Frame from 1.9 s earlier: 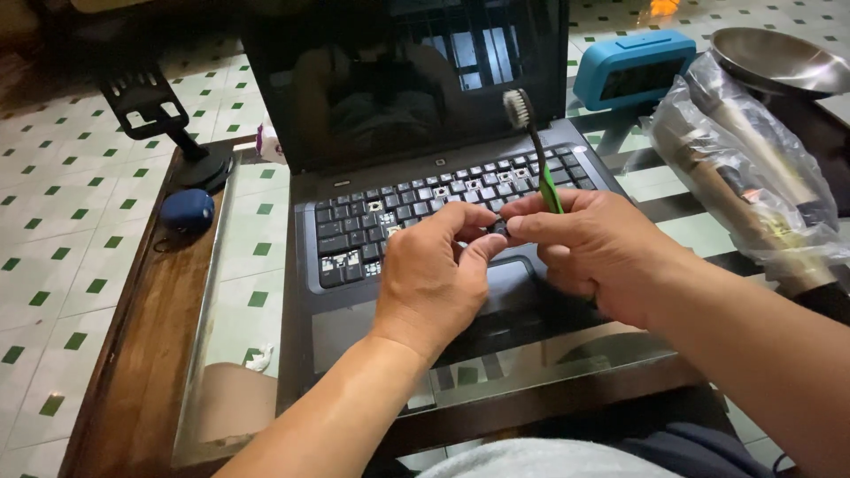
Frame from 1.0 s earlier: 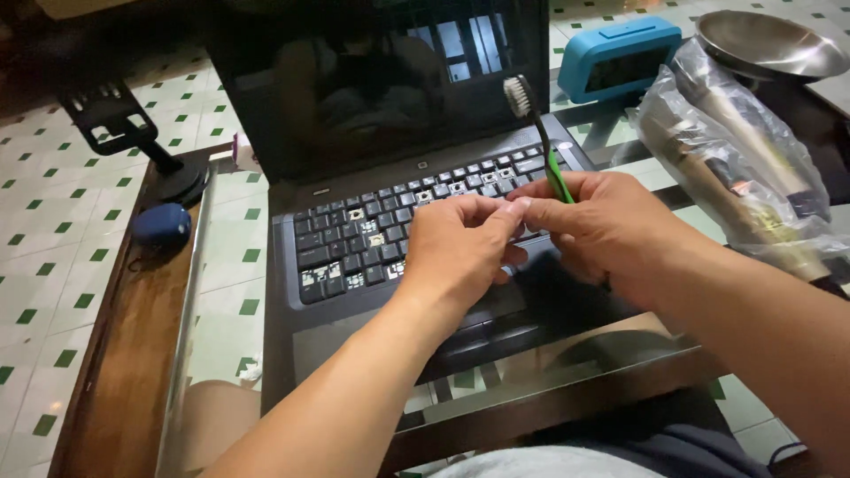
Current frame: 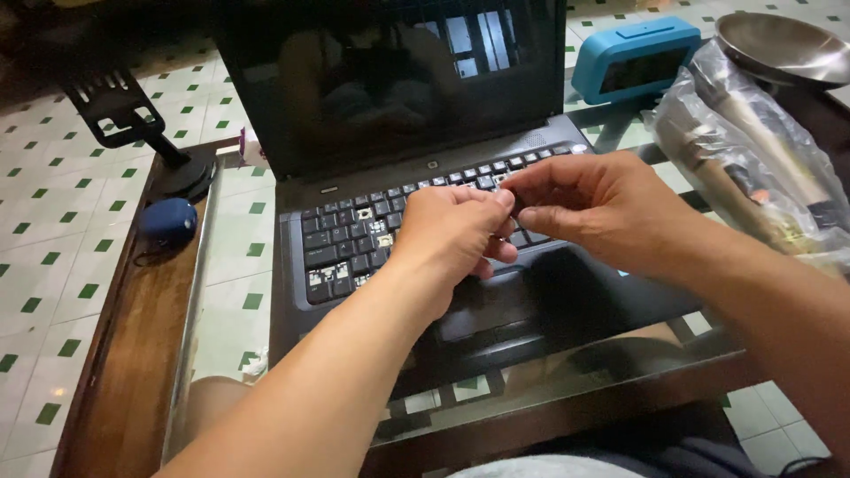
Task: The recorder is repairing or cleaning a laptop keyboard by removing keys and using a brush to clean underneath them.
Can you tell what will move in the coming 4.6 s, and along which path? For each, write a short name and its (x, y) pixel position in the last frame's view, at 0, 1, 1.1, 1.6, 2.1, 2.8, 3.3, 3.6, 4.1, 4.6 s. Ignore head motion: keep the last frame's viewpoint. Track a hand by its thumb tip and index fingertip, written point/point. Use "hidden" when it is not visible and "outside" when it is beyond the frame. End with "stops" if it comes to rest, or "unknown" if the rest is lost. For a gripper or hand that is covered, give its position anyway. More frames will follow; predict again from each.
small black keycap: (514, 203) (504, 164) (502, 166) (503, 173) (502, 178) (507, 170) (507, 176) stops
left hand: (511, 192)/(512, 218) (477, 194)/(478, 183) (477, 209)/(481, 195) (486, 208)/(493, 193) (486, 213)/(494, 194) (494, 227)/(508, 185) (502, 229)/(506, 190) (505, 229)/(504, 190) (506, 232)/(504, 191) (492, 225)/(495, 194)
right hand: (527, 211)/(505, 184) (518, 175)/(515, 153) (516, 175)/(511, 154) (522, 181)/(517, 163) (513, 179)/(516, 168) (516, 174)/(521, 161) (529, 196)/(518, 180) (529, 203)/(511, 183) stops

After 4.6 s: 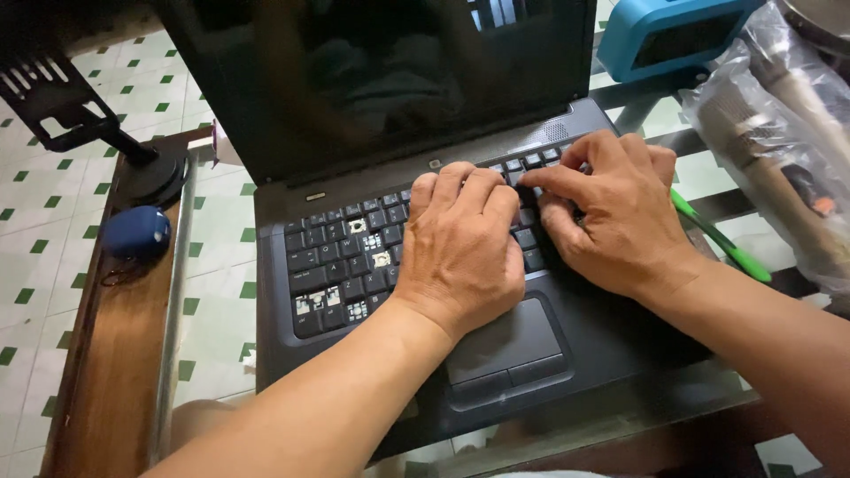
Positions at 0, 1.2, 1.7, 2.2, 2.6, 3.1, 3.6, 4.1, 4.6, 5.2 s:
small black keycap: (518, 178) (518, 176) (516, 177) (515, 175) (511, 179) (523, 171) (513, 177) (531, 161) (512, 163) (514, 164)
left hand: (505, 241)/(509, 205) (510, 247)/(515, 204) (512, 243)/(522, 223) (500, 233)/(508, 223) (497, 229)/(503, 226) (494, 238)/(512, 183) (484, 229)/(498, 191) (483, 228)/(503, 192) (495, 235)/(514, 207) (500, 241)/(517, 215)
right hand: (546, 209)/(529, 184) (560, 201)/(536, 186) (557, 196)/(524, 182) (525, 177)/(530, 163) (526, 181)/(516, 171) (542, 196)/(535, 177) (531, 179)/(519, 163) (540, 157)/(536, 154) (526, 167)/(522, 158) (526, 170)/(525, 154)

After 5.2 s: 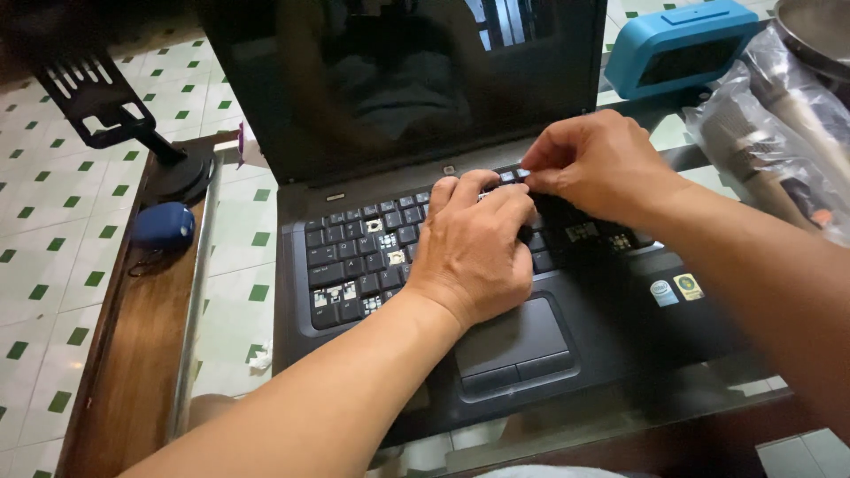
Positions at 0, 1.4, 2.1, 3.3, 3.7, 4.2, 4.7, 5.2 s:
small black keycap: (523, 174) (529, 186) (526, 187) (547, 162) (538, 175) (523, 179) (526, 180) (527, 187)
left hand: (510, 244)/(527, 220) (518, 248)/(526, 215) (516, 241)/(522, 221) (508, 236)/(514, 220) (507, 233)/(519, 207) (512, 235)/(526, 197) stops
right hand: (535, 180)/(534, 165) (584, 194)/(561, 134) (575, 195)/(541, 149) (554, 158)/(544, 159) (546, 167)/(542, 163) (529, 174)/(527, 167) (534, 181)/(536, 167) (554, 193)/(536, 188)

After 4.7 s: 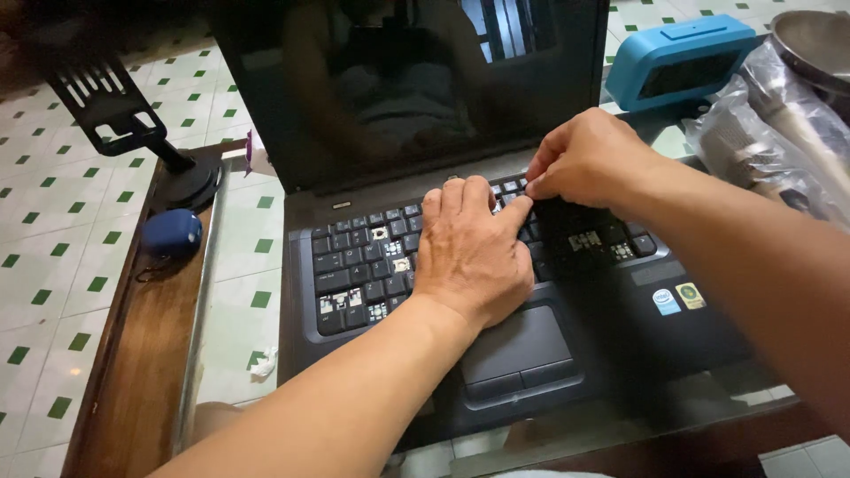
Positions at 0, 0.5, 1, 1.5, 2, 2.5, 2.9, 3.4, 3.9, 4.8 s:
left hand: (514, 245)/(526, 202) (515, 246)/(522, 207) (513, 246)/(521, 206) (505, 237)/(506, 197) (506, 233)/(513, 215) (510, 241)/(531, 209) (514, 245)/(524, 201) (516, 244)/(525, 202) (518, 244)/(524, 200) (500, 228)/(497, 194)
right hand: (536, 191)/(537, 177) (556, 203)/(537, 198) (574, 213)/(538, 195) (542, 199)/(520, 186) (545, 187)/(534, 183) (537, 186)/(532, 180) (538, 191)/(535, 177) (559, 207)/(541, 191) (563, 202)/(537, 194) (542, 198)/(517, 191)

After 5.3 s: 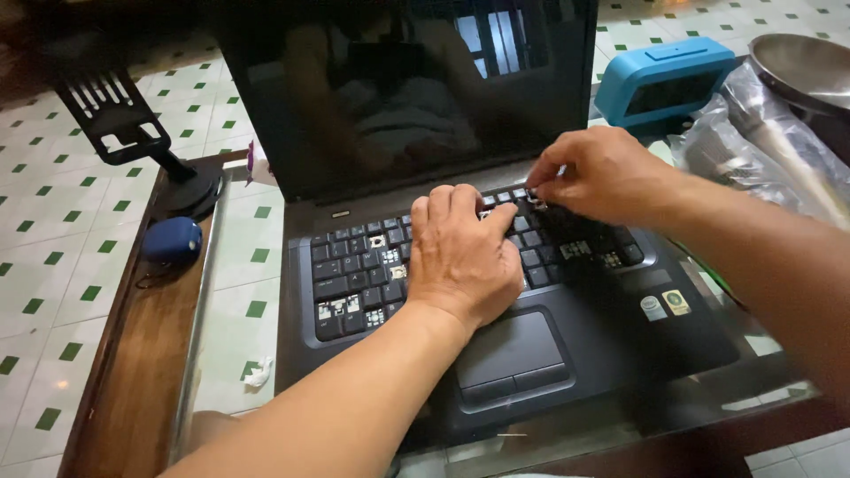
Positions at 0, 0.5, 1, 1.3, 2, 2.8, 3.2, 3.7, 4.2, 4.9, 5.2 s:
small black keycap: (531, 193) (522, 206) (527, 201) (521, 207) (522, 202) (516, 202) (527, 200) (547, 181) (524, 195) (516, 199) (530, 191)
right hand: (542, 196)/(530, 186) (529, 209)/(535, 198) (529, 200)/(529, 197) (528, 208)/(530, 199) (523, 200)/(528, 198) (529, 202)/(515, 194) (540, 205)/(524, 191) (555, 186)/(555, 182) (532, 196)/(523, 187) (528, 205)/(523, 194) (538, 195)/(533, 184)

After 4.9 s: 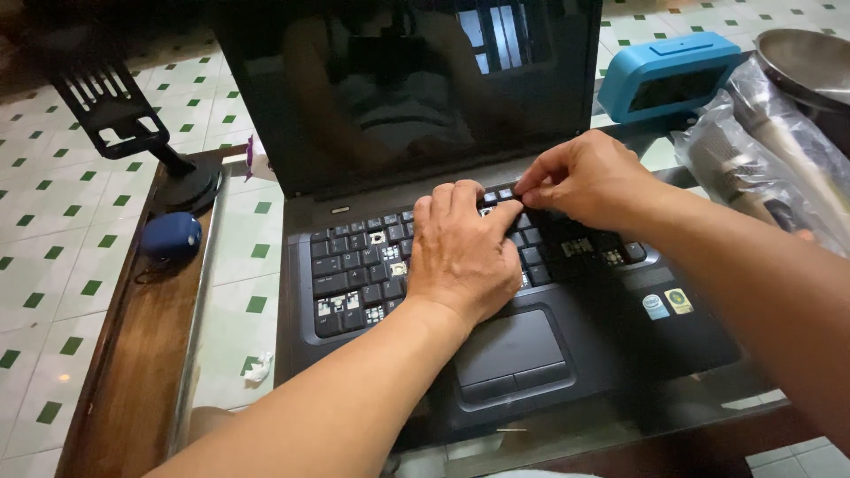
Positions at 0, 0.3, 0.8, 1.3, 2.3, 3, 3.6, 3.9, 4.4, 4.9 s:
small black keycap: (518, 195) (532, 187) (526, 196) (523, 200) hidden (520, 198) (529, 202) (534, 203) (525, 210) (523, 207)
left hand: (502, 240)/(518, 205) (506, 241)/(518, 206) (507, 245)/(516, 207) (507, 240)/(513, 204) (526, 206)/(506, 191) (503, 189)/(521, 185) (511, 194)/(519, 180) (518, 195)/(517, 178) (502, 224)/(518, 211) (499, 241)/(519, 218)
right hand: (531, 201)/(525, 190) (541, 191)/(535, 180) (533, 199)/(536, 190) (530, 202)/(538, 194) (599, 190)/(594, 189) (597, 189)/(591, 188) (598, 191)/(590, 188) (565, 226)/(550, 209) (562, 230)/(535, 208) (562, 226)/(529, 208)

